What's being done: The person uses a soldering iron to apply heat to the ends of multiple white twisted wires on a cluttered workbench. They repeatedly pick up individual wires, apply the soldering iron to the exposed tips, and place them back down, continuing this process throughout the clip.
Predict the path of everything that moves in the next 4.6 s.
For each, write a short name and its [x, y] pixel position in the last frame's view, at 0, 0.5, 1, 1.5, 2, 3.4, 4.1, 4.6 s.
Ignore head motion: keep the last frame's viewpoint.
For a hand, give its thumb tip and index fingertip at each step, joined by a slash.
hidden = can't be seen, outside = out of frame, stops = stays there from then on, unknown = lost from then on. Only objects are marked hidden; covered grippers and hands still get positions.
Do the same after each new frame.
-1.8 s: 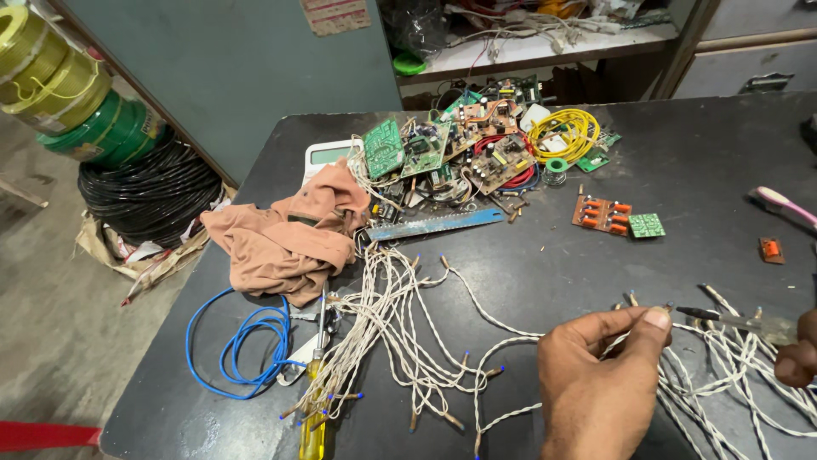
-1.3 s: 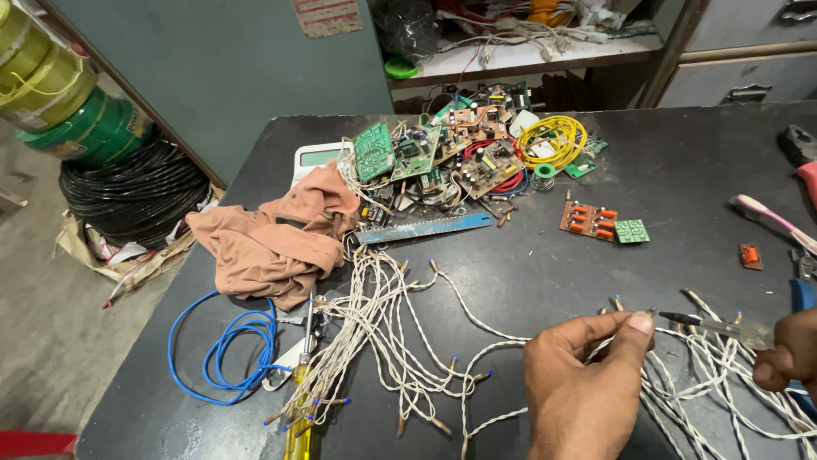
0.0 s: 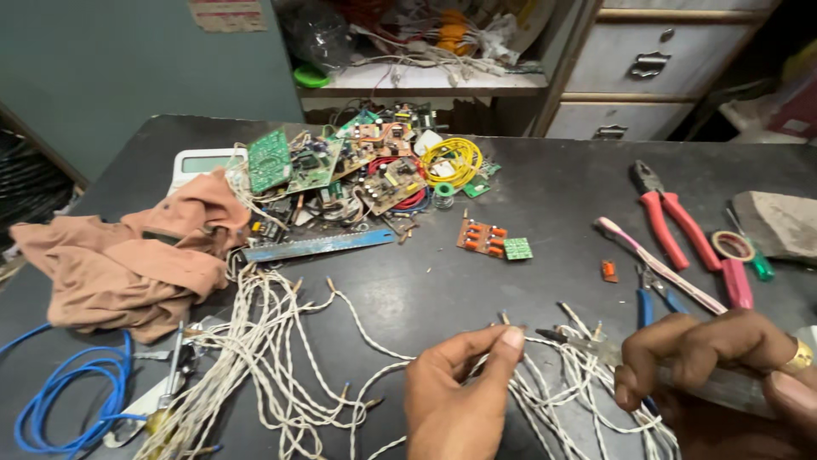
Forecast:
clear-handled tester screwdriver: [664, 371] [653, 377] [672, 379] [697, 363] [567, 445] [650, 384] [730, 334] [725, 362]
white twisted string-light wire: [521, 340] [525, 332] [503, 367] [499, 420] [481, 446] [554, 366] [548, 363] [547, 363]
left hand: [514, 337]/[510, 328] [517, 331]/[514, 315] [464, 301]/[472, 308] [430, 411]/[410, 398] outside [539, 379]/[538, 378] [542, 364]/[536, 362] [535, 366]/[533, 360]
right hand: [785, 374]/[702, 372] [588, 365]/[589, 345] [609, 382]/[610, 376] [654, 379]/[677, 382] [542, 458]/[532, 421] [585, 368]/[579, 363] [765, 304]/[693, 297] outside/[765, 367]

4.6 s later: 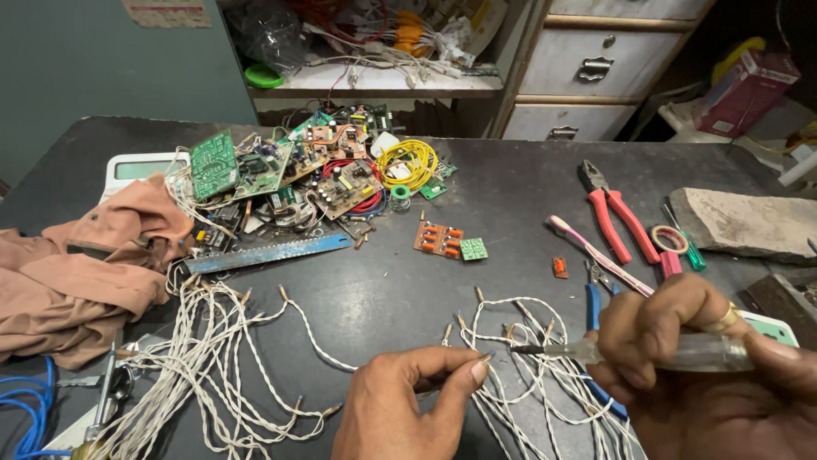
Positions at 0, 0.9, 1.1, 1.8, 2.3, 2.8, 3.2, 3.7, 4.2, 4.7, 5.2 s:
clear-handled tester screwdriver: [645, 350] [593, 370] [594, 370] [617, 352] [651, 355] [641, 364] [642, 365] [632, 370] [630, 371] [628, 379] [611, 380]
white twisted string-light wire: [488, 362] [500, 356] [506, 357] [500, 355] [491, 356] [491, 358] [493, 359] [494, 360] [493, 362] [484, 347] [472, 346]
left hand: [476, 365]/[475, 359] [492, 366]/[489, 350] [497, 366]/[493, 348] [489, 361]/[488, 353] [478, 364]/[481, 352] [482, 364]/[482, 355] [483, 368]/[484, 356] [483, 368]/[482, 355] [482, 372]/[483, 358] [479, 355]/[472, 342] [469, 352]/[464, 337]
right hand: [765, 329]/[678, 353] [537, 369]/[528, 350] [537, 369]/[532, 353] [575, 320]/[555, 316] [772, 323]/[679, 348] [749, 335]/[663, 356] [747, 335]/[663, 357] [727, 347]/[644, 358] [721, 347]/[639, 358] [732, 360]/[645, 378] [686, 392]/[641, 399]

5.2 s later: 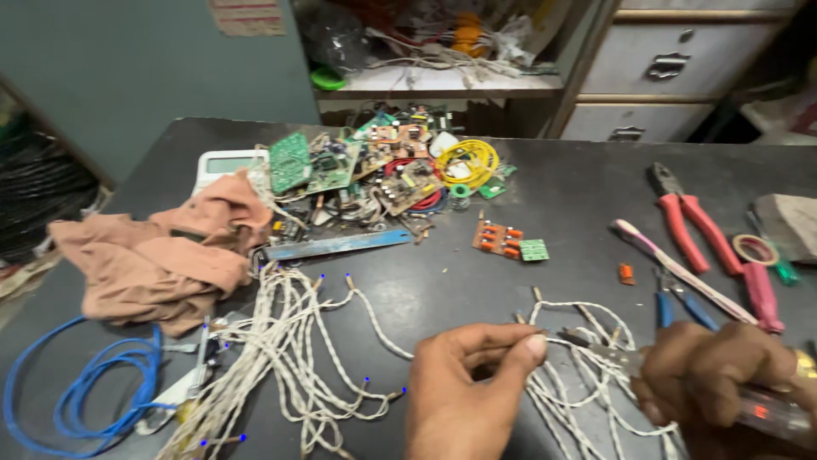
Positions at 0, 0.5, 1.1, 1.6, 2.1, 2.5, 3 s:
clear-handled tester screwdriver: [696, 383] [697, 378] [696, 379] [700, 382] [670, 371] [669, 373] [778, 337]
white twisted string-light wire: [543, 339] [544, 337] [545, 338] [542, 337] [554, 342] [571, 351] [563, 365]
left hand: [540, 343]/[533, 329] [541, 339]/[530, 334] [545, 341]/[534, 335] [540, 338]/[528, 332] [548, 350]/[546, 334] [563, 359]/[557, 341] [560, 363]/[558, 342]
right hand: [788, 401]/[731, 407] [790, 395]/[729, 402] [783, 371]/[720, 383] [787, 408]/[739, 400] [621, 368]/[615, 347] [605, 362]/[593, 349] [688, 321]/[675, 299]

